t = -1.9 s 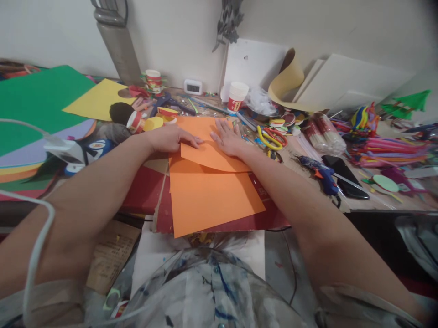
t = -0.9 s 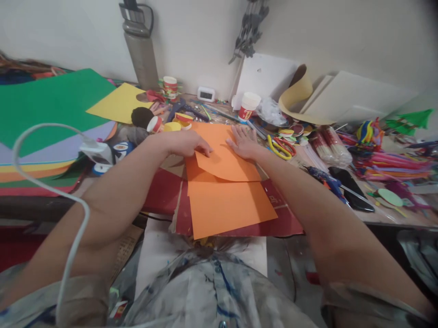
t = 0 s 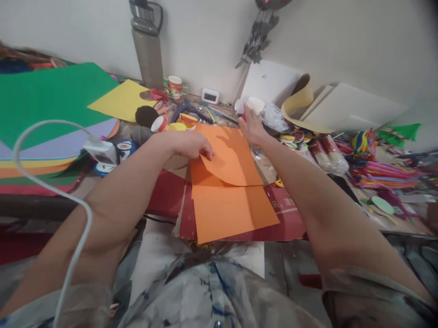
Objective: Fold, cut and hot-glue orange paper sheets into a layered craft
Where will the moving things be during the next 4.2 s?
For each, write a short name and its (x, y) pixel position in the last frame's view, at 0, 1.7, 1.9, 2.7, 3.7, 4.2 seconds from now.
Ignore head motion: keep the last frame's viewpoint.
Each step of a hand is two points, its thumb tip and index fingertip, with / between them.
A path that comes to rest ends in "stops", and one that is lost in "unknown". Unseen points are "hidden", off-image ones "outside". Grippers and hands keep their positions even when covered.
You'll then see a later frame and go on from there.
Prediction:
folded orange paper sheet: (229, 162) (224, 165) (230, 161) (231, 146) (233, 139) (233, 143)
left hand: (193, 155)/(209, 163) (193, 158)/(210, 162) (202, 155)/(210, 158) (213, 129)/(217, 129) (212, 136)/(214, 134) (203, 145)/(214, 144)
right hand: (237, 120)/(242, 110) (224, 153)/(227, 137) (245, 137)/(247, 119) (271, 138)/(283, 123) (263, 145)/(269, 134) (257, 147)/(260, 141)

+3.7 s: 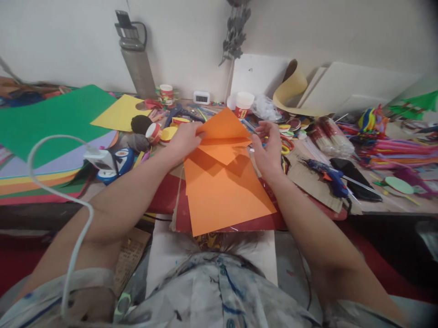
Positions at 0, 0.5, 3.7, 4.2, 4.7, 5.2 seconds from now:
folded orange paper sheet: (223, 135) (225, 139) (227, 141) (221, 144) (227, 151) (230, 147)
flat orange paper sheet: (228, 196) (228, 196) (228, 196) (228, 196) (228, 196) (241, 191)
blue hot glue gun: (330, 175) (330, 175) (324, 137) (328, 162) (320, 163) (323, 166)
left hand: (203, 134)/(206, 133) (196, 144)/(207, 142) (211, 139)/(214, 137) (206, 153)/(208, 148) (219, 169)/(219, 152) (221, 173)/(223, 154)
right hand: (252, 136)/(257, 125) (248, 139)/(250, 133) (315, 155)/(317, 149) (327, 168)/(327, 173) (321, 164)/(327, 162) (279, 147)/(277, 148)

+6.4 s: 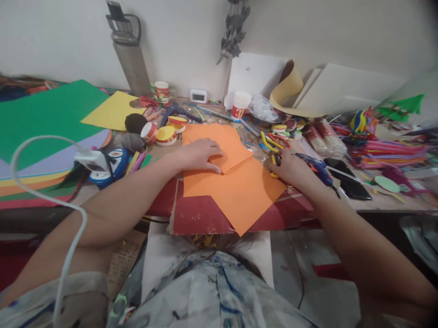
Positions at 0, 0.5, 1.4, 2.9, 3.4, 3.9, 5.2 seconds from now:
folded orange paper sheet: (229, 151) (232, 152) (229, 148) (229, 150) (229, 150) (229, 149) (222, 145)
yellow and black utility knife: (275, 165) (284, 173) (270, 176) hidden (257, 175) (248, 173) (242, 169)
left hand: (221, 172)/(224, 158) (229, 173)/(226, 158) (226, 167)/(229, 152) (227, 172)/(231, 155) (228, 172)/(231, 156) (228, 169)/(230, 154) (217, 155)/(221, 149)
right hand: (273, 165)/(278, 156) (289, 183)/(282, 171) (276, 186)/(269, 175) unknown

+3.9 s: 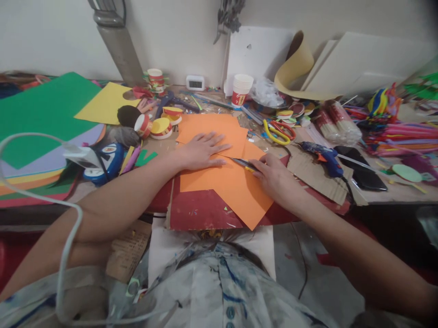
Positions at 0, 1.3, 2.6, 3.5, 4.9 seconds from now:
folded orange paper sheet: (228, 140) (221, 136) stops
yellow and black utility knife: (247, 166) (241, 162) (231, 160) (222, 158) (216, 160)
left hand: (227, 162)/(230, 146) (215, 148)/(220, 140) (202, 140)/(210, 131) stops
right hand: (254, 171)/(247, 166) (248, 166)/(242, 161) (237, 164)/(232, 162) (229, 162)/(226, 161) (229, 166)/(222, 165)

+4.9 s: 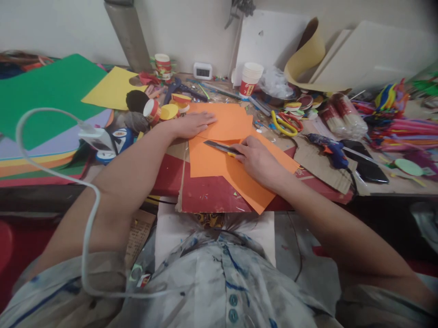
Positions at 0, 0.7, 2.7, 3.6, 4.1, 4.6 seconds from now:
folded orange paper sheet: (226, 124) (234, 129) (241, 129) (230, 113) (227, 109) (221, 119)
blue hot glue gun: (331, 149) (331, 149) (332, 145) (363, 62) (250, 127) (241, 128)
yellow and black utility knife: (223, 149) (265, 112) hidden hidden hidden hidden
left hand: (207, 127)/(216, 120) (226, 141)/(231, 135) (226, 124)/(221, 124) (214, 109)/(208, 104) (213, 108)/(212, 105) (206, 112)/(214, 113)
right hand: (236, 154)/(229, 153) (271, 124)/(271, 119) (325, 155)/(327, 159) (328, 98)/(325, 91) (245, 140)/(247, 129) (238, 142)/(239, 133)

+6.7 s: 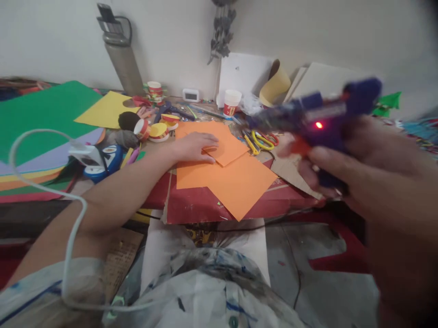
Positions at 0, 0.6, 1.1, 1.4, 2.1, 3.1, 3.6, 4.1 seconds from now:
folded orange paper sheet: (226, 148) (219, 145) (216, 133) (215, 137) (205, 131) stops
blue hot glue gun: hidden (237, 107) (241, 103) (233, 115) (216, 139) (220, 137) (224, 135) hidden
left hand: (213, 161)/(218, 149) (216, 159)/(219, 157) (205, 134)/(198, 140) (204, 132)/(195, 141) (200, 125)/(203, 137) (193, 138)/(201, 138) (195, 144)/(195, 143) (199, 144)/(194, 142)

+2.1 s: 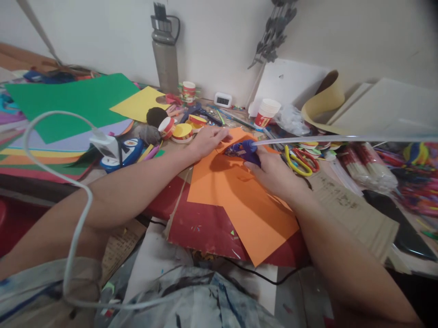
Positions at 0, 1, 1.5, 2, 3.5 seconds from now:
blue hot glue gun: (244, 150) (248, 148) (253, 147) hidden (259, 148)
left hand: (229, 130)/(228, 144) (217, 143)/(225, 145) (218, 150)/(217, 148) (222, 151)/(217, 147) (225, 144)/(230, 147)
right hand: (247, 162)/(244, 152) (248, 160)/(249, 149) (252, 160)/(254, 158) unknown

